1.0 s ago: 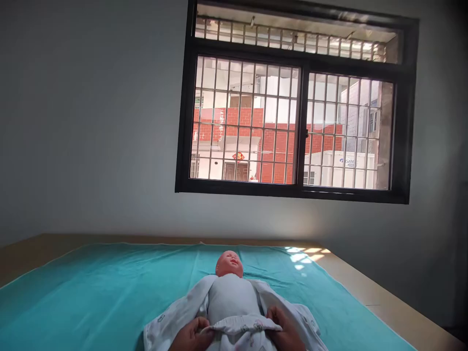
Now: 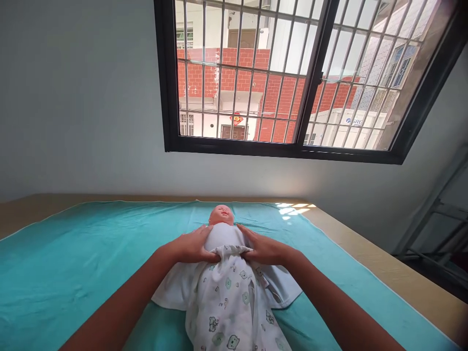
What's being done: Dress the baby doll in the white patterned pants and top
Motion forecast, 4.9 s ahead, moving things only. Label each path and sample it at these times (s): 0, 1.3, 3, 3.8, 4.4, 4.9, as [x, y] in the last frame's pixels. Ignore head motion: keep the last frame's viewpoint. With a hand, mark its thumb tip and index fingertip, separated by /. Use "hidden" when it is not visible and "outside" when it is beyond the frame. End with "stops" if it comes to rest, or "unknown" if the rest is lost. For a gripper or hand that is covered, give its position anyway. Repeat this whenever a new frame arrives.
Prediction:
white patterned baby pants: [230, 307] [229, 296] [226, 290] [231, 305] [231, 307] [234, 295]
left hand: [220, 258]/[220, 229] [214, 248]/[207, 259] [195, 245]/[193, 246] [205, 256]/[203, 251] [205, 269]/[205, 261] [211, 272]/[214, 253]
right hand: [244, 257]/[235, 224] [259, 254]/[262, 267] [235, 238]/[243, 247] [252, 257]/[252, 254] [246, 271]/[245, 255] [249, 273]/[241, 264]

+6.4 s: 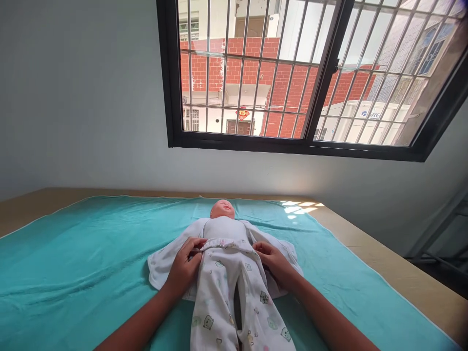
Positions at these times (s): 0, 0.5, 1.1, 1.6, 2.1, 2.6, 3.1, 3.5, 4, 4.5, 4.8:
white patterned baby pants: [234, 295] [234, 305] [235, 302] [235, 300] [231, 288] [231, 282] [231, 285] [231, 282] [232, 278] [230, 282] [231, 276]
left hand: [202, 252]/[208, 244] [235, 252]/[233, 248] [225, 234]/[227, 235] [230, 240]/[222, 227] [215, 224]/[217, 228] [211, 233]/[209, 236] [221, 241]/[215, 241] [216, 225]/[215, 231] [223, 227]/[220, 230] [229, 229]/[230, 231] [228, 221]/[227, 233]
right hand: [250, 253]/[252, 256] [253, 253]/[254, 256] [241, 245]/[247, 245] [245, 244]/[236, 222] [241, 227]/[237, 226] [245, 236]/[240, 228] [243, 234]/[240, 232] [236, 229]/[241, 234] [236, 229]/[241, 233] [236, 229]/[235, 231] [238, 222]/[243, 229]

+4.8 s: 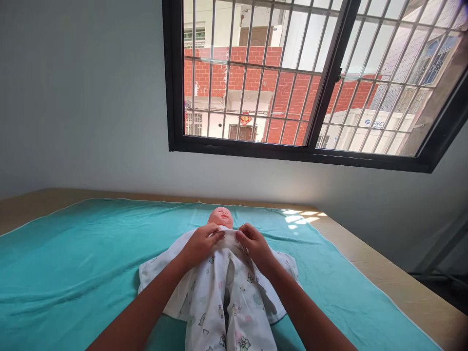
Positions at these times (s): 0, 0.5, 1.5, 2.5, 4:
left hand: [225, 231]/[224, 243] [216, 233]/[211, 240] [205, 238]/[206, 240] [202, 265]/[205, 239] [188, 314]/[192, 319]
right hand: [236, 232]/[240, 239] [238, 240]/[239, 241] [237, 239]/[234, 245] [239, 262]/[236, 259] [252, 326]/[238, 330]

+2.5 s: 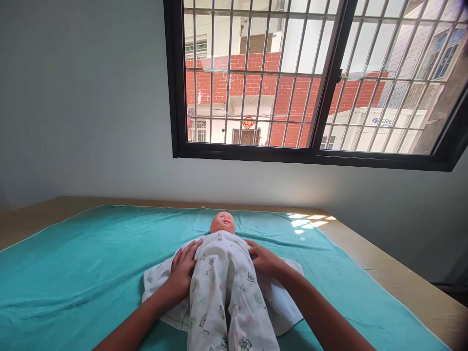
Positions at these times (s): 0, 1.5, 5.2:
white patterned baby pants: [227, 292] [222, 300] outside
left hand: [204, 271]/[207, 244] [189, 322]/[193, 328] outside
right hand: [241, 268]/[238, 266] [255, 337]/[240, 340] unknown

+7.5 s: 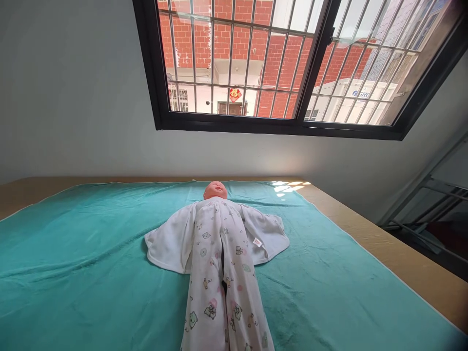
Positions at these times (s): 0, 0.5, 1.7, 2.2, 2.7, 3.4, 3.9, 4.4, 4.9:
left hand: [208, 265]/[209, 271] [175, 297]/[184, 285] [185, 263]/[194, 265] unknown

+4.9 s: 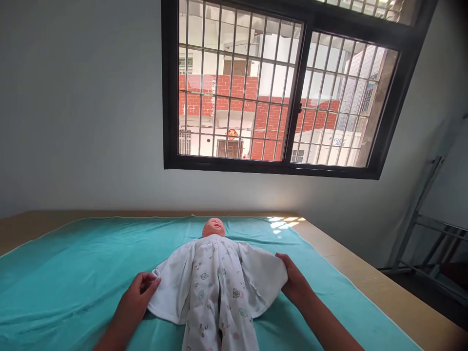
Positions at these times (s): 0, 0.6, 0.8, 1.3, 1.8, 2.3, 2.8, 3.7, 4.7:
left hand: [159, 277]/[154, 281] [157, 277]/[157, 274] [179, 269]/[183, 266] [204, 244]/[204, 248] [213, 235]/[216, 231] [207, 236]/[211, 236] [211, 235]/[214, 237] [220, 226]/[218, 230] [221, 228]/[218, 230]

